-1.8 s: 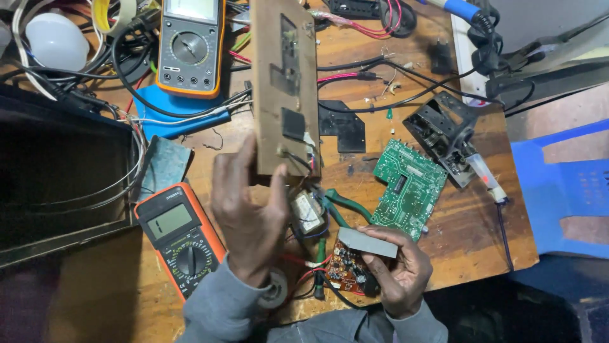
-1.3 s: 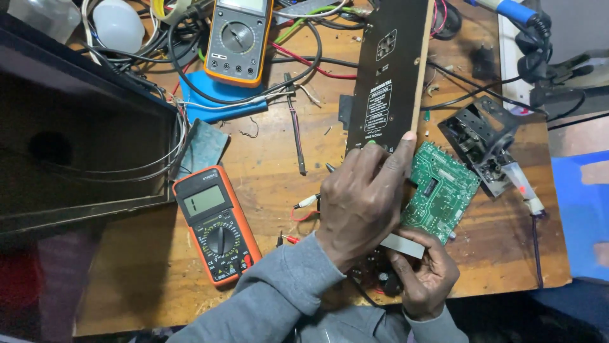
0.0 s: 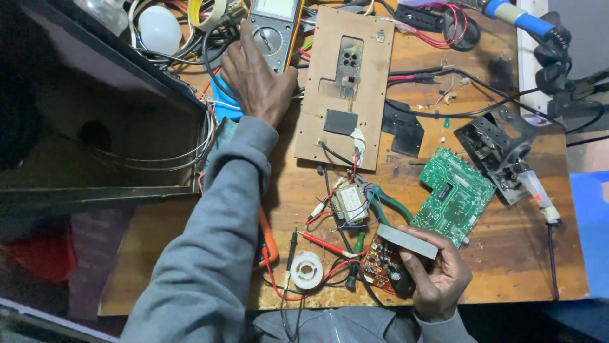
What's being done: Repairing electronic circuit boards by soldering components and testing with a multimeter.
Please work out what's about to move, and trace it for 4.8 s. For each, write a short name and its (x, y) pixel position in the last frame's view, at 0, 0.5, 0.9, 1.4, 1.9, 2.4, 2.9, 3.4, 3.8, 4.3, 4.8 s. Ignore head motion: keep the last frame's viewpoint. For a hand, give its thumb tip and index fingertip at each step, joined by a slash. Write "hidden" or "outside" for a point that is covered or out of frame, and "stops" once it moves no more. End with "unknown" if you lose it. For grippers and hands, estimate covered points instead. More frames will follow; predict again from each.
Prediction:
circuit board with metal heatsink: (395, 259) (397, 261) (400, 260) (407, 259) (411, 279) (246, 227) (255, 219) (293, 215) (297, 232) (273, 277) (273, 290)
grey multimeter with yellow-orange case: (271, 31) (367, 74) (270, 56) (250, 75) stops
black multimeter with red-orange case: (265, 243) (265, 243) (265, 243) (265, 243) (265, 243) (265, 243) (265, 243) (265, 243) (214, 232) (179, 254) (179, 254)
left hand: (287, 73)/(243, 23) (362, 114)/(341, 60) (282, 94)/(239, 44) (278, 207)/(280, 209) (345, 305)/(356, 261) (223, 236)/(230, 223) (228, 226)/(236, 209) (273, 239)/(237, 187) (237, 265)/(246, 243) (255, 338)/(226, 246) outside/(222, 255)
right hand: (407, 248)/(414, 231) (406, 250)/(415, 233) (418, 249)/(427, 234) (426, 248)/(437, 236) (442, 268)/(459, 260) (341, 230)/(367, 192) (350, 216)/(362, 173) (301, 257)/(326, 194) (304, 282)/(337, 209) (294, 329)/(322, 239) outside/(330, 248)

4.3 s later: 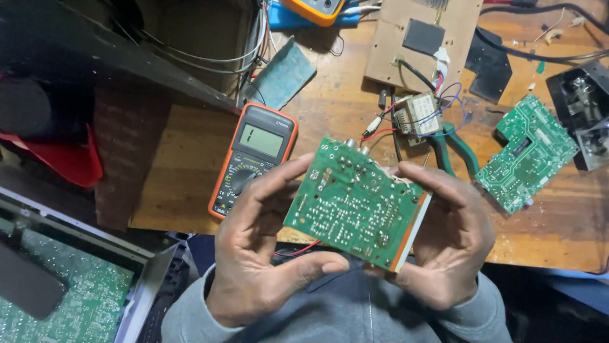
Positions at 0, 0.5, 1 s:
circuit board with metal heatsink: (356, 204) (358, 219) (354, 221)
left hand: (343, 266)/(305, 161) (344, 277)/(302, 170) (344, 281)/(298, 171)
right hand: (372, 264)/(411, 171) (372, 291)/(425, 181) (373, 297)/(423, 182)

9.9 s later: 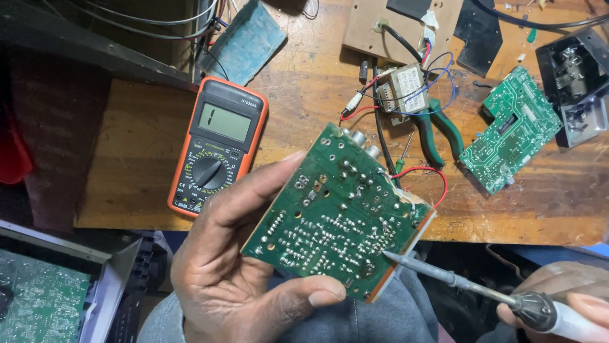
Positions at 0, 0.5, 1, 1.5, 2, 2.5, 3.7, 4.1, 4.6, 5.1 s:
circuit board with metal heatsink: (338, 213) (335, 214) (277, 120) (306, 69) (302, 75) (302, 75) (278, 72) (291, 54) (287, 42) (287, 42)
soldering iron: hidden hidden (557, 204) (573, 156) (574, 96) (563, 134) (322, 23) (347, 17) (358, 30) (359, 29)
thin red speaker wire: hidden hidden hidden hidden hidden (131, 36) (223, 123) (220, 101) (261, 79) (274, 83)
left hand: (338, 289)/(284, 168) (337, 291)/(281, 168) (273, 154)/(239, 95) (302, 101)/(271, 58) (224, 64)/(219, 26) (253, 60)/(265, 35) (231, 128)/(233, 138) (217, 110)/(216, 117) (256, 83)/(253, 86) (275, 89)/(272, 91)

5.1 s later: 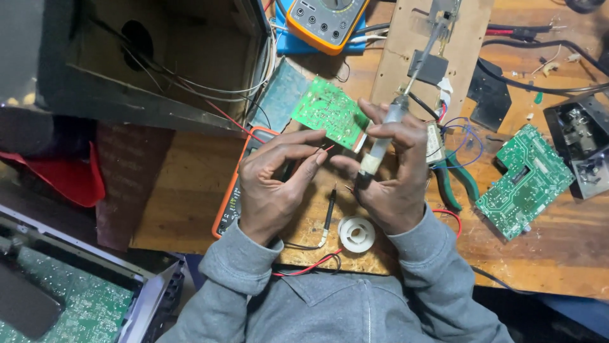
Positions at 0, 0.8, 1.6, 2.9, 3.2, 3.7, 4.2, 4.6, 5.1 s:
soldering iron: (395, 114) (574, 162) (414, 192) (433, 170) (419, 184) (413, 185) (408, 189) stops
white solder spool: (357, 233) (357, 233) (346, 249) (289, 169) (289, 170) (292, 171) stops
thin red speaker wire: (325, 150) hidden hidden (282, 87) stops
left hand: (324, 152)/(322, 154) (334, 188)/(344, 188) (381, 245)/(381, 238) (323, 158)/(315, 172) (324, 158)/(316, 173) (325, 159)/(318, 174) (324, 160)/(315, 175) (324, 160)/(316, 175) (325, 159)/(319, 172)
right hand: (333, 161)/(374, 132) (588, 197)/(581, 178) (391, 228)/(407, 211) (458, 195)/(443, 146) (437, 187)/(431, 177) (430, 191)/(422, 178) (422, 197)/(420, 182) (429, 199)/(424, 181) (424, 196)/(421, 181)

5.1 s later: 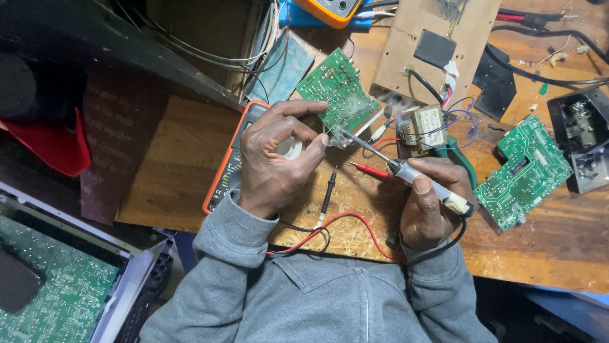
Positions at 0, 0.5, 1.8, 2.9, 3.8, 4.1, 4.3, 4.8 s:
circuit board with metal heatsink: (339, 96) (339, 96) (362, 95) (315, 72) (332, 52) (332, 53) (330, 54) (339, 62)
soldering iron: (405, 171) (405, 171) (407, 111) (354, 93) (383, 89) (377, 88) (375, 90) (387, 105)
white solder spool: (289, 148) (290, 147) (313, 144) stops
thin red speaker wire: (282, 52) (282, 52) hidden (316, 105) (315, 93) (320, 92) (318, 94) (324, 98)
left hand: (323, 135)/(316, 149) (324, 133)/(317, 149) (301, 70)/(302, 45) (308, 107)/(305, 112) (312, 96)/(305, 102) (319, 93)/(313, 101) (319, 96)/(312, 100) (324, 101)/(316, 102)
right hand: (422, 180)/(419, 165) (422, 181)/(419, 165) (347, 138)/(400, 105) (332, 108)/(344, 92) (329, 108)/(370, 84) (326, 108)/(367, 83) (328, 111)/(363, 86) (352, 130)/(377, 99)

